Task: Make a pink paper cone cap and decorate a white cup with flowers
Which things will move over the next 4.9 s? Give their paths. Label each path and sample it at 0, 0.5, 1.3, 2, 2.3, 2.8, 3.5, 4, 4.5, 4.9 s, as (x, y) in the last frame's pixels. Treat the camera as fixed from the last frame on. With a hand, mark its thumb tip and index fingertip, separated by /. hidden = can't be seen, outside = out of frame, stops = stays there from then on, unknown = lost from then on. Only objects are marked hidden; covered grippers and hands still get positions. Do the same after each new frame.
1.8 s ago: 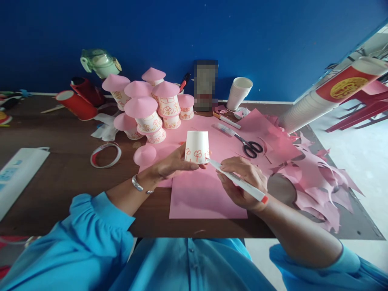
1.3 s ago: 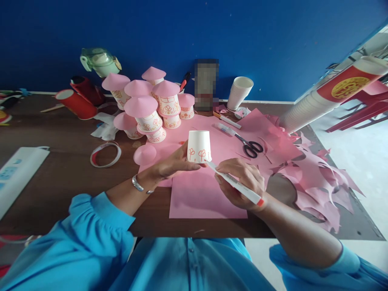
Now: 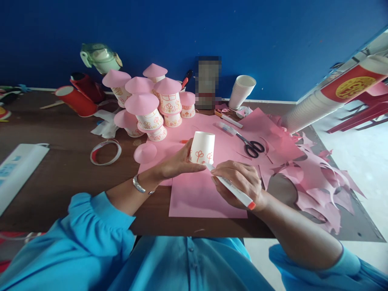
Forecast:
left hand: (209, 168)/(207, 147) (209, 169)/(207, 147) (209, 169)/(207, 147) (209, 169)/(207, 148) (209, 169)/(207, 148) (209, 169)/(206, 147) (205, 164)/(206, 148) (206, 167)/(206, 146) (208, 166)/(208, 148) (208, 167)/(203, 161)

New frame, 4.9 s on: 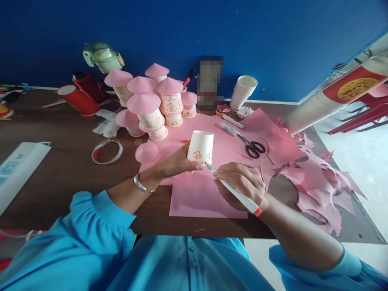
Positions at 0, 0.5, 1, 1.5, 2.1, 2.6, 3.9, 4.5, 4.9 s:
white marker with red end: (233, 188) (231, 188) (230, 187) (231, 184) (232, 188) (228, 179) stops
left hand: (209, 167)/(204, 161) (209, 170)/(205, 160) (210, 171)/(204, 161) (210, 171)/(205, 160) (210, 169)/(206, 159) (208, 165)/(205, 151) (209, 169)/(205, 147) stops
right hand: (218, 179)/(214, 177) (216, 179)/(213, 177) (215, 178)/(213, 176) (217, 174)/(215, 174) (217, 178)/(215, 178) (217, 173)/(213, 168) stops

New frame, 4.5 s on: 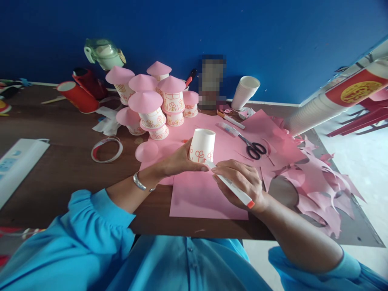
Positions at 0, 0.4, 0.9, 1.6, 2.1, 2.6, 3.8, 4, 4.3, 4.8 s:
white marker with red end: (229, 183) (230, 183) (233, 184) (233, 183) (235, 188) (231, 187) (232, 184) (232, 185) (236, 189) (232, 180)
left hand: (210, 170)/(207, 147) (211, 169)/(208, 147) (211, 168)/(205, 147) (205, 162)/(210, 147) (208, 169)/(203, 160) (210, 171)/(205, 148) (211, 171)/(205, 151) (212, 170)/(205, 151) (212, 170)/(204, 154) (207, 163)/(207, 150)

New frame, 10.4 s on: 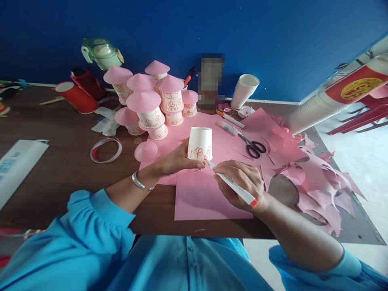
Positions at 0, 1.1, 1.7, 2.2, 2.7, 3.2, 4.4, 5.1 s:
white marker with red end: (232, 183) (231, 186) (231, 184) (240, 185) (235, 185) (234, 187) (235, 186) (236, 183)
left hand: (208, 167)/(206, 156) (211, 172)/(207, 149) (210, 171)/(206, 151) (206, 161)/(207, 145) (205, 163)/(210, 153) (206, 168)/(211, 151) (206, 167)/(207, 151) (207, 167)/(207, 150)

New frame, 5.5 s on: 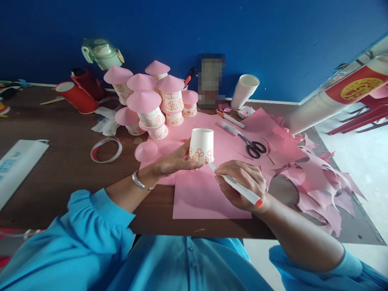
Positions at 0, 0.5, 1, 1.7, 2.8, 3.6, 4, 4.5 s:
white marker with red end: (235, 184) (234, 184) (232, 186) (242, 191) (238, 185) (233, 181) (235, 179) (233, 181)
left hand: (206, 166)/(206, 149) (206, 167)/(207, 147) (207, 168)/(209, 145) (205, 165)/(208, 147) (207, 164)/(210, 140) (207, 165)/(210, 142) (207, 163)/(208, 144) (207, 165)/(209, 141)
right hand: (219, 175)/(216, 176) (218, 175)/(215, 174) (217, 176)/(214, 176) (224, 182)/(221, 178) (222, 175)/(219, 174) (219, 173)/(214, 171) stops

